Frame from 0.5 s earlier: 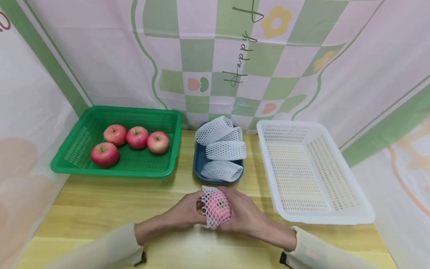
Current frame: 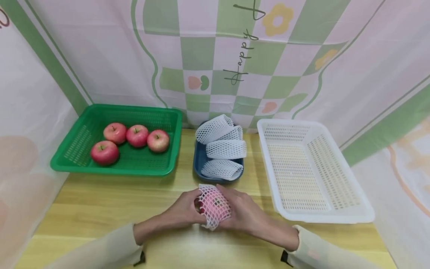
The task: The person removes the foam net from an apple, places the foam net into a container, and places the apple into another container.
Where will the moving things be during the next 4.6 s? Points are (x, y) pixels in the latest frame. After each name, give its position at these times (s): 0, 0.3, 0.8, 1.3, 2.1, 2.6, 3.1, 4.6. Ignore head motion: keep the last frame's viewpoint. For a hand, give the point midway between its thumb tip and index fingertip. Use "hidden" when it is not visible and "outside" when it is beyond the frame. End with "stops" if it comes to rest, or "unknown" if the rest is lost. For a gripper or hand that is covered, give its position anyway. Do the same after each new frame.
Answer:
red apple: (213, 207) (211, 204) (204, 202) (198, 199) (171, 165) (152, 147) (139, 142) (132, 153)
white foam net: (214, 207) (216, 205) (220, 200) (230, 181) (222, 147) (218, 148) (214, 152) (213, 154)
left hand: (220, 210) (218, 204) (216, 200) (210, 197) (182, 163) (163, 144) (150, 138) (142, 150)
right hand: (224, 204) (228, 203) (240, 199) (250, 180) (244, 145) (238, 145) (231, 148) (225, 146)

